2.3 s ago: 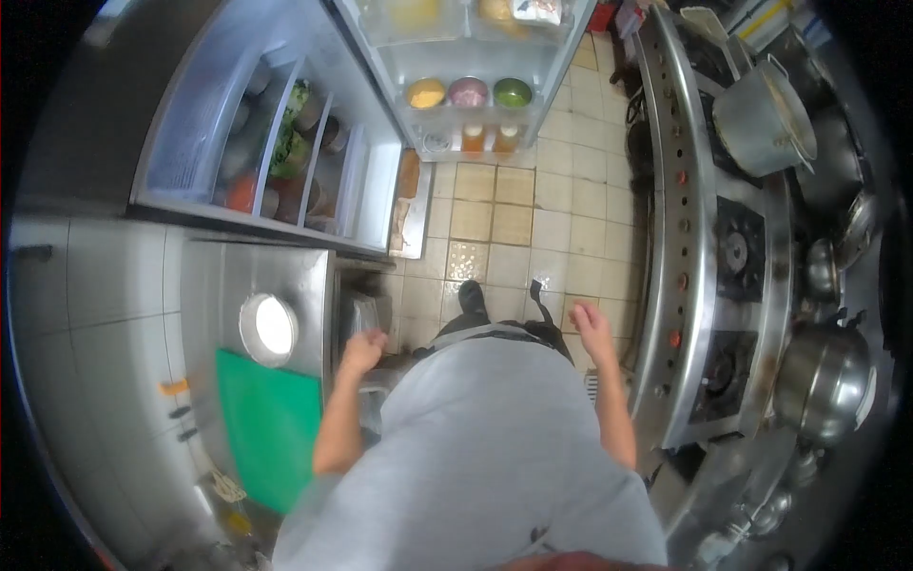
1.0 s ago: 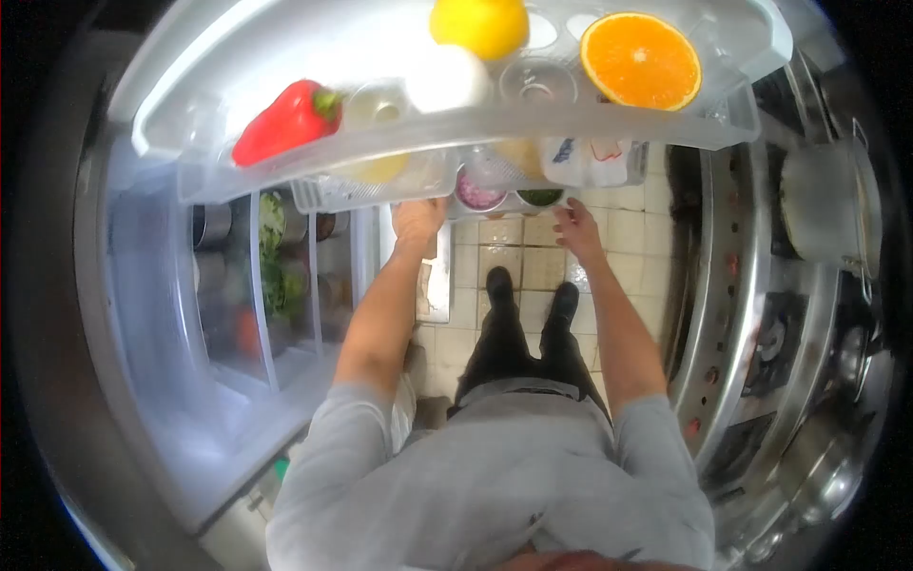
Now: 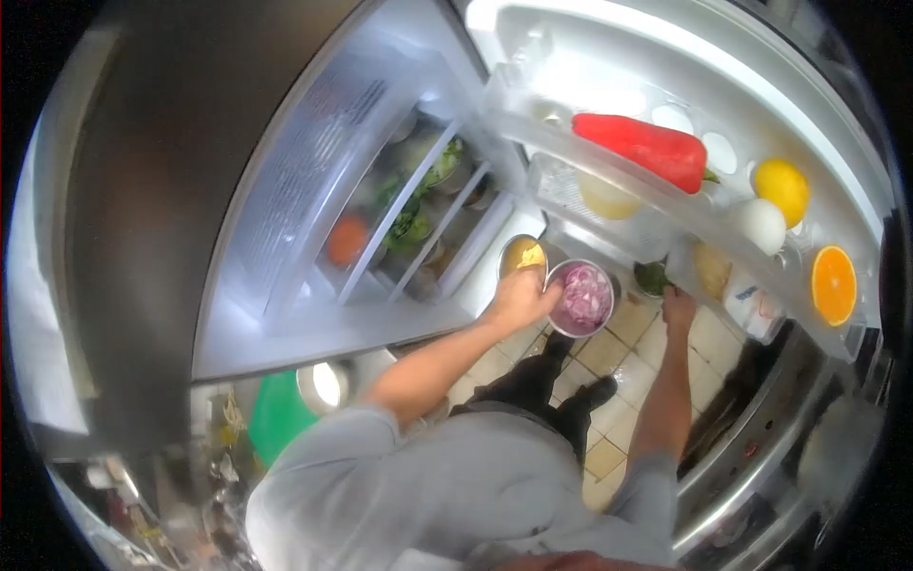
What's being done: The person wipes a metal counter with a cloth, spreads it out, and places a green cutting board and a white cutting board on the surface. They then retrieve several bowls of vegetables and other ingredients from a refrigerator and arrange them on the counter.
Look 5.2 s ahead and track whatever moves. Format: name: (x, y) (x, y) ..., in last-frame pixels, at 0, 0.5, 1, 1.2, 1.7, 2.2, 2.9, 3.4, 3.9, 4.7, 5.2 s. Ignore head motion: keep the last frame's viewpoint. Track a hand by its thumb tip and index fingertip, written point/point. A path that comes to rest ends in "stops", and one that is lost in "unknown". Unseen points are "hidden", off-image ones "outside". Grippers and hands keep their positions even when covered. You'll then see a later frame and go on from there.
small steel bowl of yellow pieces: (524, 258) (431, 393) (360, 501) (323, 487) (265, 432) stops
steel bowl of chopped red onion: (581, 297) (501, 421) (412, 497) (365, 486) (290, 451) stops
steel bowl of chopped green vegetables: (653, 278) (648, 288) (547, 398) (460, 433) (308, 432) (294, 426) stops
steel bowl of leafy greens: (407, 224) (407, 224) (407, 224) (407, 224) (407, 224) (407, 224) (407, 224) (401, 220) (430, 268) (336, 469) (253, 507)
left hand: (560, 284)/(541, 290) (471, 419)/(453, 426) (386, 511)/(384, 516) (341, 496)/(340, 500) (276, 446)/(272, 444) (238, 471)/(230, 465) (426, 316)/(414, 300) (416, 235)/(399, 230) (425, 309)/(422, 299) (364, 500)/(349, 500) (273, 511)/(269, 515)
right hand: (669, 285)/(670, 294) (662, 313)/(658, 322) (573, 409)/(579, 416) (481, 438)/(488, 444) (309, 437)/(320, 436) (326, 451)/(339, 450) (638, 386)/(631, 385) (612, 385)/(609, 386) (588, 368)/(587, 365) (567, 396)/(569, 392) (519, 430)/(522, 435)

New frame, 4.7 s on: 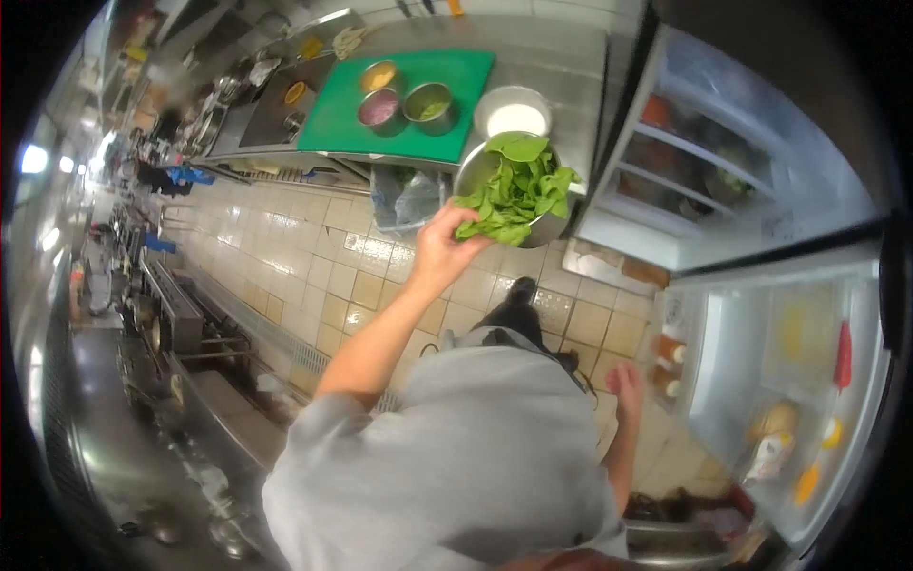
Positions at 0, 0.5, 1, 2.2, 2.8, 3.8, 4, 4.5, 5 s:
steel bowl of leafy greens: (515, 188) (284, 104) (323, 100) stops
steel bowl of carrot strips: (656, 113) (656, 113) (656, 113) (656, 113) (656, 113) (678, 135) (686, 162) (559, 226) (303, 167)
left hand: (485, 238)/(475, 219) (299, 129)/(288, 128) (320, 128)/(312, 111) (419, 265)/(420, 259) (640, 200)/(632, 184) (670, 134)/(662, 131) (668, 169)/(663, 164) (525, 233)/(525, 227) (301, 193)/(304, 186)
right hand: (620, 366)/(617, 364) (575, 341)/(568, 345) (552, 310)/(549, 316) (584, 389)/(579, 389) (598, 415)/(594, 413) (596, 390)/(591, 389) (603, 384)/(598, 382) (587, 384)/(581, 387) (600, 355)/(595, 359)

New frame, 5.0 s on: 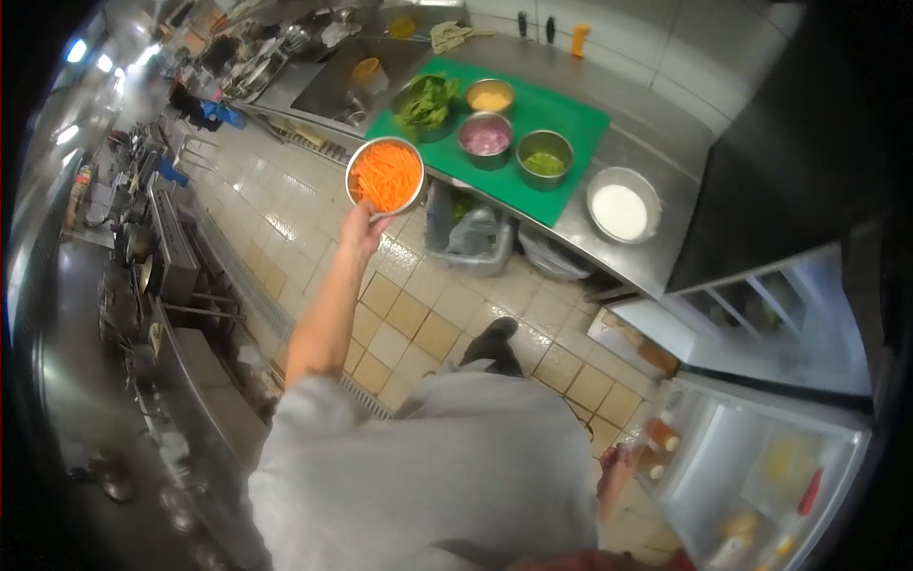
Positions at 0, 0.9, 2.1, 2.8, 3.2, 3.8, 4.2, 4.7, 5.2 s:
steel bowl of carrot strips: (385, 176) (423, 112) stops
steel bowl of chopped cabbage: hidden hidden (771, 311) (744, 365) (671, 374) (451, 191) (489, 150) stops
left hand: (376, 207)/(379, 198) (396, 119)/(398, 124) (757, 329)/(765, 309) (728, 374)/(732, 367) (634, 398)/(642, 391) (446, 229)/(434, 220) (482, 187)/(470, 174) (617, 312)/(619, 310) (788, 325)/(793, 296)
right hand: (623, 445)/(618, 447) (576, 422)/(569, 423) (563, 484)/(558, 481) (614, 480)/(610, 476) (592, 492)/(587, 490) (587, 438)/(582, 442) (578, 405)/(573, 408) (589, 464)/(584, 463) (594, 519)/(590, 516)

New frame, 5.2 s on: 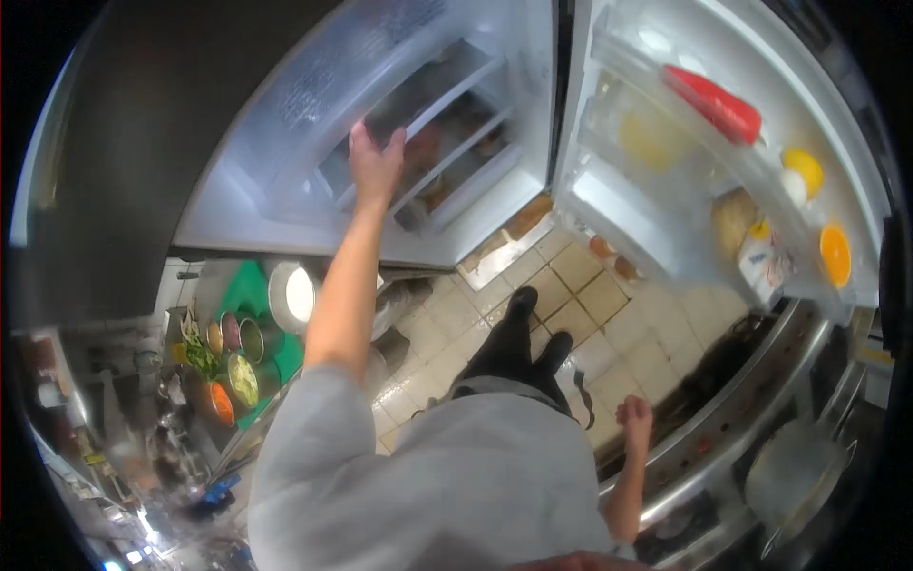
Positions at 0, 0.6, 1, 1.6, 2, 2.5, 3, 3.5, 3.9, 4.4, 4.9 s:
steel bowl of tofu slabs: hidden (389, 102) (411, 121) (566, 242) (581, 285) (583, 294) (468, 323) (365, 312) (318, 298) (319, 291) (320, 290)
steel bowl of brown mushrooms: hidden hidden hidden hidden (435, 46) (453, 168) (336, 349) (295, 300) (276, 287) stops
left hand: (406, 132)/(376, 118) (404, 94)/(383, 91) (418, 157)/(405, 153) (517, 224)/(512, 192) (444, 51)/(423, 43) (451, 213)/(441, 202) (351, 383)/(339, 383) (301, 329)/(291, 328) (282, 324)/(273, 316) (314, 311)/(310, 295) (316, 376)/(317, 367)
right hand: (627, 398)/(625, 398) (579, 350)/(580, 346) (564, 275)/(571, 256) (574, 261)/(587, 239) (591, 299)/(600, 285) (592, 315)/(597, 294) (482, 345)/(479, 319) (361, 330)/(368, 308) (321, 303)/(333, 283) (371, 311)/(386, 287) (450, 325)/(465, 315)

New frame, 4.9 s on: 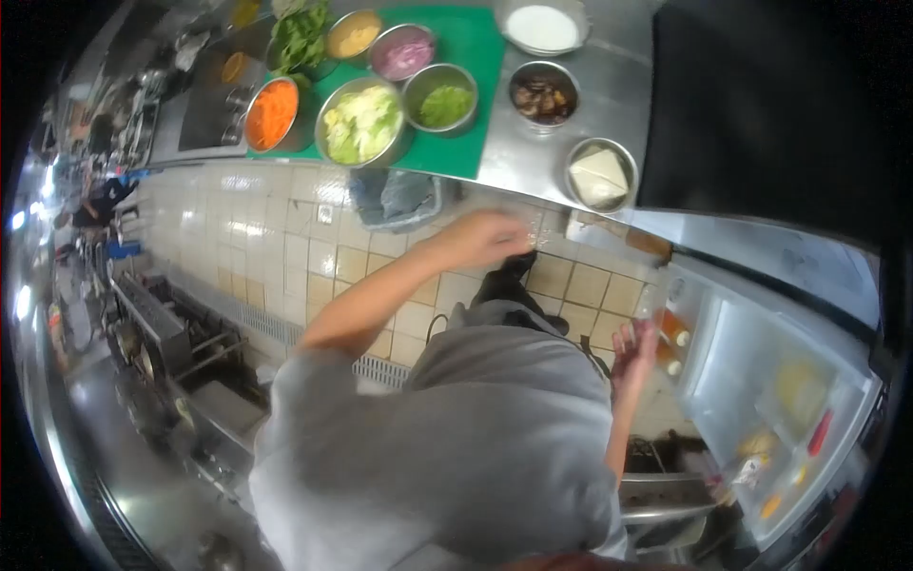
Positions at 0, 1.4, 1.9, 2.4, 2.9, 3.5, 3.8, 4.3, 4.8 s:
steel bowl of small pale slices: hidden hidden hidden (791, 197) (670, 289) (523, 169) (526, 157) stops
left hand: (522, 247)/(525, 235) (780, 163)/(779, 123) (775, 115)/(770, 85) (789, 233)/(787, 218) (658, 334)/(653, 325) (537, 216)/(517, 196) (658, 302)/(665, 284) (815, 185)/(817, 164) (813, 185)/(816, 164)
right hand: (651, 330)/(645, 320) (629, 410)/(622, 401) (631, 404)/(626, 397) (643, 405)/(637, 397) (635, 421)/(631, 415) (654, 412)/(648, 406) (640, 410)/(633, 405) (606, 421)/(601, 418) (611, 398)/(607, 395)

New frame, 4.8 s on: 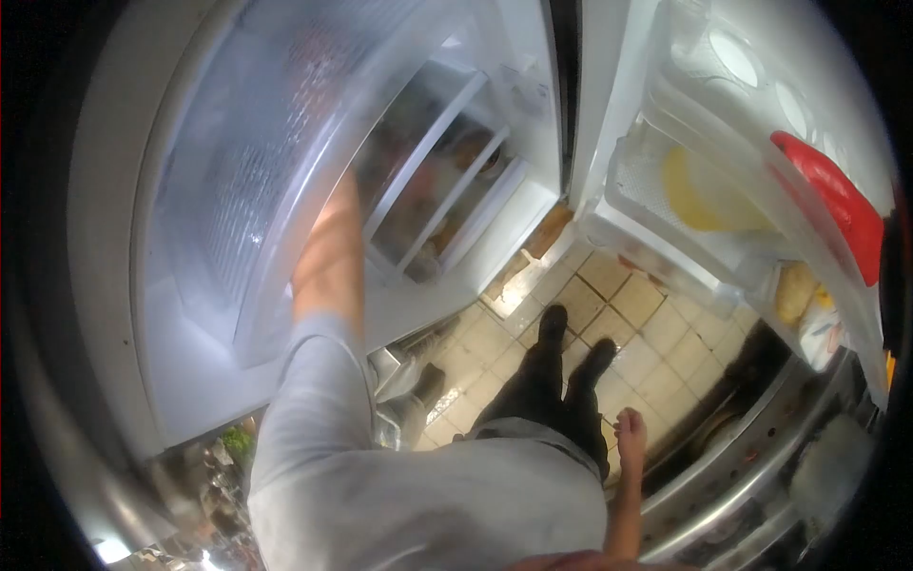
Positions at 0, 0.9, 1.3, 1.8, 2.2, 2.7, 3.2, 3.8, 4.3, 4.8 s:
steel bowl of carrot slices: hidden (416, 378) (349, 464) (300, 440) stops
steel bowl of round white chunks: hidden hidden hidden hidden hidden hidden hidden (335, 206) (387, 468) (331, 525)
left hand: (366, 96)/(343, 86) (431, 433)/(413, 434) (376, 482)/(369, 487) (317, 446)/(304, 455) (383, 371)/(362, 355) (302, 190)/(281, 190) (271, 177)/(250, 177) (361, 230)/(345, 235) (422, 489)/(403, 490) (362, 534)/(354, 536)
right hand: (623, 414)/(623, 410) (653, 408)/(650, 402) (667, 396)/(664, 390) (663, 396)/(662, 394) (650, 416)/(648, 414) (648, 417)/(647, 413) (638, 424)/(638, 421) (647, 408)/(646, 403) (659, 432)/(657, 431) (651, 417)/(649, 417)

